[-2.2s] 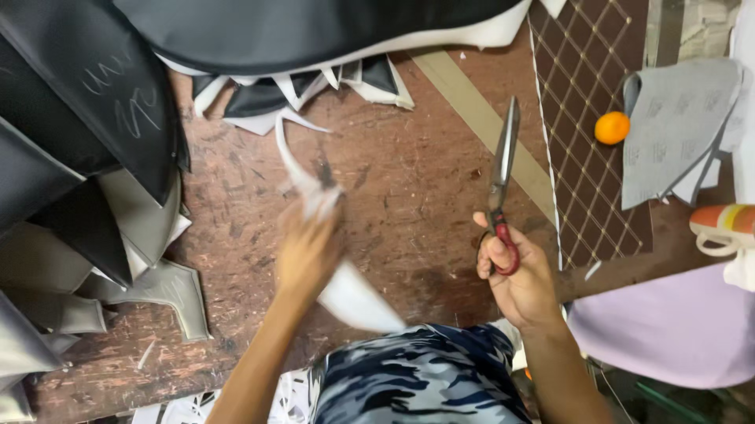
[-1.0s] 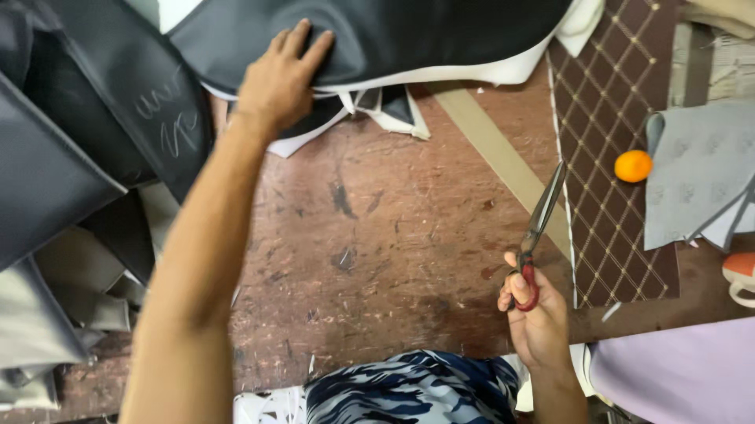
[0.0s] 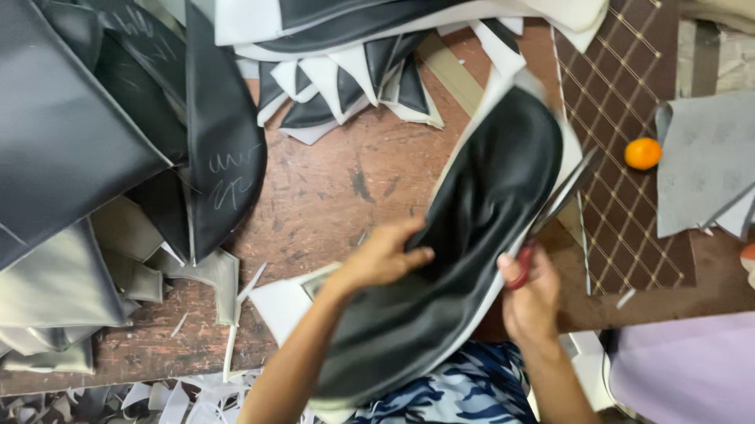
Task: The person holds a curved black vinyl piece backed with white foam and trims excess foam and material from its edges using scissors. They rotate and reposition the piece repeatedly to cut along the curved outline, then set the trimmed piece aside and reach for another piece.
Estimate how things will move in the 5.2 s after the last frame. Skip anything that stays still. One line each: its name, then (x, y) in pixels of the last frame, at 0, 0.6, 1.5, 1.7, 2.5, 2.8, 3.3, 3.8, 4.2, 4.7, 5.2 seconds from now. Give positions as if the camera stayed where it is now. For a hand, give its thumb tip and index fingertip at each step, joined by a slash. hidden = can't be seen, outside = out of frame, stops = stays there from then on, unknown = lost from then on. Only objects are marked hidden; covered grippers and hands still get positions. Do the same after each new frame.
red-handled scissors: (539, 224) (464, 185) (452, 183) (425, 218) (382, 209) (397, 229) (441, 243) (455, 245) (459, 254) (467, 264) (483, 270)
curved black foam-backed vinyl piece: (454, 253) (350, 136) (316, 72) (273, 47) (253, 61) (264, 76) (300, 99) (316, 113) (323, 131) (336, 155) (353, 162)
left hand: (432, 254)/(429, 234) (262, 77)/(254, 22) (228, 81)/(217, 50) (152, 49)/(140, 13) (143, 96)/(143, 68) (155, 103)/(158, 76) (205, 113)/(208, 85) (245, 136)/(247, 108) (267, 156)/(272, 128) (297, 182)/(302, 162) (326, 195)/(320, 172)
right hand: (502, 257)/(509, 233) (430, 244)/(443, 204) (455, 233)/(438, 208) (436, 287)/(405, 232) (393, 285)/(369, 233) (425, 314)/(381, 256) (478, 323)/(424, 271) (505, 317)/(443, 277) (515, 316)/(449, 290) (520, 310)/(461, 301) (522, 317)/(477, 306)

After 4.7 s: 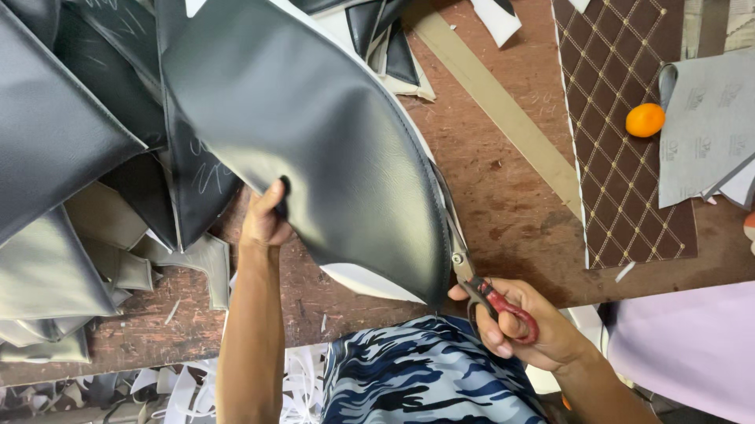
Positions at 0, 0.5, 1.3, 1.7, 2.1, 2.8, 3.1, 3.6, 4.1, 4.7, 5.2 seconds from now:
red-handled scissors: (460, 259) (477, 264) (488, 270) (496, 277) (504, 268) (496, 248) (482, 227) (481, 211) (485, 197) (490, 219) (481, 227)
curved black foam-backed vinyl piece: (324, 147) (343, 154) (353, 160) (356, 164) (369, 176) (373, 194) (373, 196) (380, 200) (398, 204) (405, 222) (411, 239)
left hand: (284, 178)/(289, 156) (315, 190)/(308, 165) (323, 204)/(318, 178) (331, 213)/(326, 186) (345, 223)/(341, 195) (351, 231)/(347, 204) (351, 237)/(349, 209) (357, 243)/(354, 211) (375, 251)/(377, 223) (395, 294)/(396, 266) (381, 300)/(382, 288)
right hand: (514, 306)/(456, 295) (516, 312)/(472, 300) (542, 317)/(483, 304) (549, 324)/(492, 309) (553, 302)/(503, 298) (544, 280)/(498, 279) (530, 255)/(492, 257) (525, 240)/(497, 241) (526, 226)/(507, 234) (525, 240)/(496, 247) (511, 252)/(490, 257)

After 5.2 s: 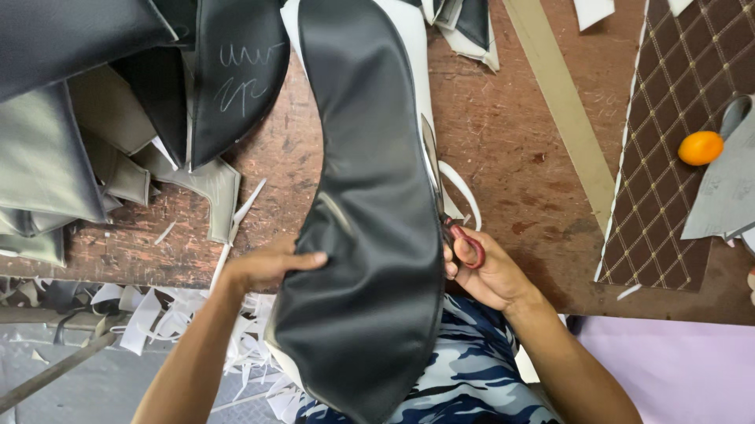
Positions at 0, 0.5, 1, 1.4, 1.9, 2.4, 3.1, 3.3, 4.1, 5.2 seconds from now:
red-handled scissors: (442, 210) (421, 204) (471, 209) (501, 175) (515, 176) (524, 177) (537, 183) (534, 188) (537, 210) (524, 208)
curved black foam-backed vinyl piece: (372, 206) (352, 195) (376, 105) (424, 34) (450, 32) (452, 29) (441, 74) (431, 83) (436, 123) (416, 174)
left hand: (324, 260)/(331, 249) (312, 17)/(315, 32) outside outside outside outside (413, 20)/outside (406, 33)/outside (396, 129)/(437, 79) (374, 184)/(399, 167)
right hand: (464, 241)/(444, 242) (417, 249)/(419, 222) (454, 241)/(444, 201) (491, 265)/(471, 224) (506, 272)/(483, 235) (533, 284)/(489, 230) (550, 302)/(494, 209) (547, 306)/(495, 213) (566, 323)/(515, 268) (547, 311)/(496, 232)

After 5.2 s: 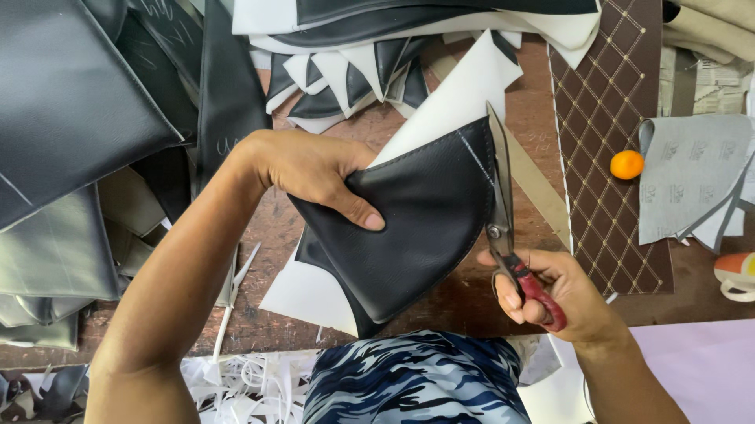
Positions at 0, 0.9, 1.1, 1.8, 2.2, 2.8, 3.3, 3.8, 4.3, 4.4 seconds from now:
red-handled scissors: (499, 233) (558, 169) (587, 166) (620, 205) (450, 252) (463, 282) (454, 266) (451, 269) (448, 257) (446, 257)
curved black foam-backed vinyl piece: (407, 218) (425, 165) (445, 149) (415, 68) (397, 95) (381, 119) (387, 152) (392, 160) stops
left hand: (377, 229)/(394, 215) (448, 259)/(490, 261) (393, 206)/(458, 206) (378, 76)/(346, 40) unknown
right hand: (533, 313)/(483, 258) (535, 202)/(526, 184) (564, 229)/(549, 188) (582, 276)/(572, 231) (448, 314)/(444, 283) (456, 339)/(449, 307) (467, 318)/(444, 292) (464, 317)/(443, 297) (467, 295)/(436, 281) (464, 297)/(435, 283)

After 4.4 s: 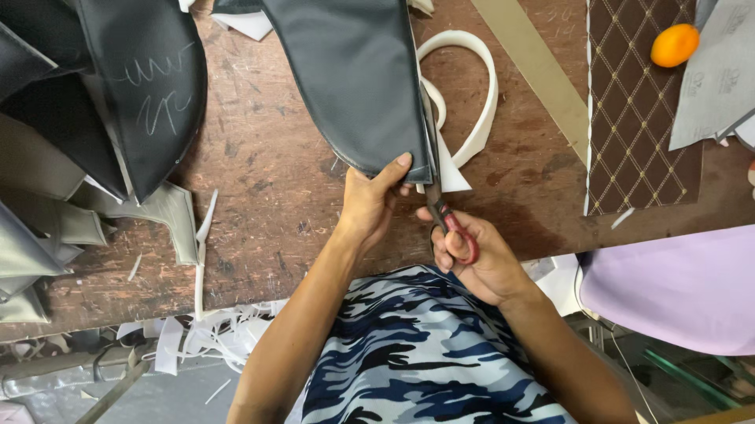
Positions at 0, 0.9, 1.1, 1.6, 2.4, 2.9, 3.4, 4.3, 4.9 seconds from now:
red-handled scissors: (433, 186) (432, 162) (430, 153) (424, 146) (423, 117) (420, 90) (408, 73) (389, 53) (381, 36)
curved black foam-backed vinyl piece: (354, 71) (356, 72) (352, 75) (350, 85) (353, 97) (348, 93) (332, 86) (321, 90) (316, 100)
left hand: (407, 158)/(405, 157) (404, 177)/(403, 176) (400, 180)/(400, 177) (399, 200)/(400, 192) (399, 242)/(397, 234) (395, 263)/(392, 255) (383, 276)/(380, 269) (368, 296)/(364, 285) (355, 317)/(352, 301)
right hand: (454, 234)/(421, 215) (443, 213)/(427, 212) (446, 204)/(427, 206) (433, 187)/(412, 186) (439, 155)/(409, 157) (437, 127)/(402, 127) (424, 121)/(396, 119) (403, 92)/(374, 91) (398, 80)/(370, 81)

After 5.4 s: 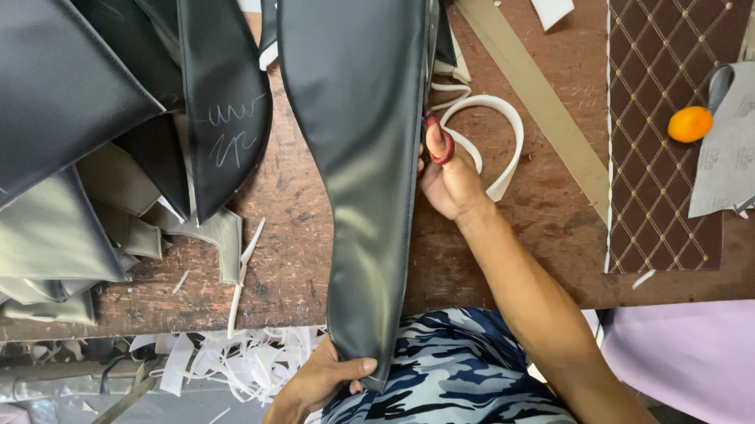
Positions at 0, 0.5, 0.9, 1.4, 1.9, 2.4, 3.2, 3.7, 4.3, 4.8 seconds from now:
red-handled scissors: (429, 94) (425, 80) (424, 84) (418, 92) (416, 53) (474, 171) (528, 226) (522, 227) (509, 220) (501, 234)
curved black foam-backed vinyl piece: (360, 153) (359, 148) (359, 154) (357, 161) (358, 158) (356, 144) (383, 169) (386, 171) (392, 179) (399, 179)
left hand: (374, 364)/(371, 345) (364, 371)/(362, 347) (357, 369)/(356, 348) (355, 365)/(355, 339) (345, 375)/(347, 348) (346, 257)/(300, 208) (430, 190)/(474, 166) (433, 196)/(475, 177) (438, 213)/(480, 194) (466, 237)/(489, 191)
right hand: (438, 129)/(414, 131) (430, 107)/(408, 112) (422, 105)/(411, 116) (412, 106)/(396, 98) (405, 68)/(393, 68) (452, 220)/(451, 194) (553, 271)/(516, 251) (539, 279)/(518, 257) (518, 266)/(496, 241) (495, 266)/(482, 235)

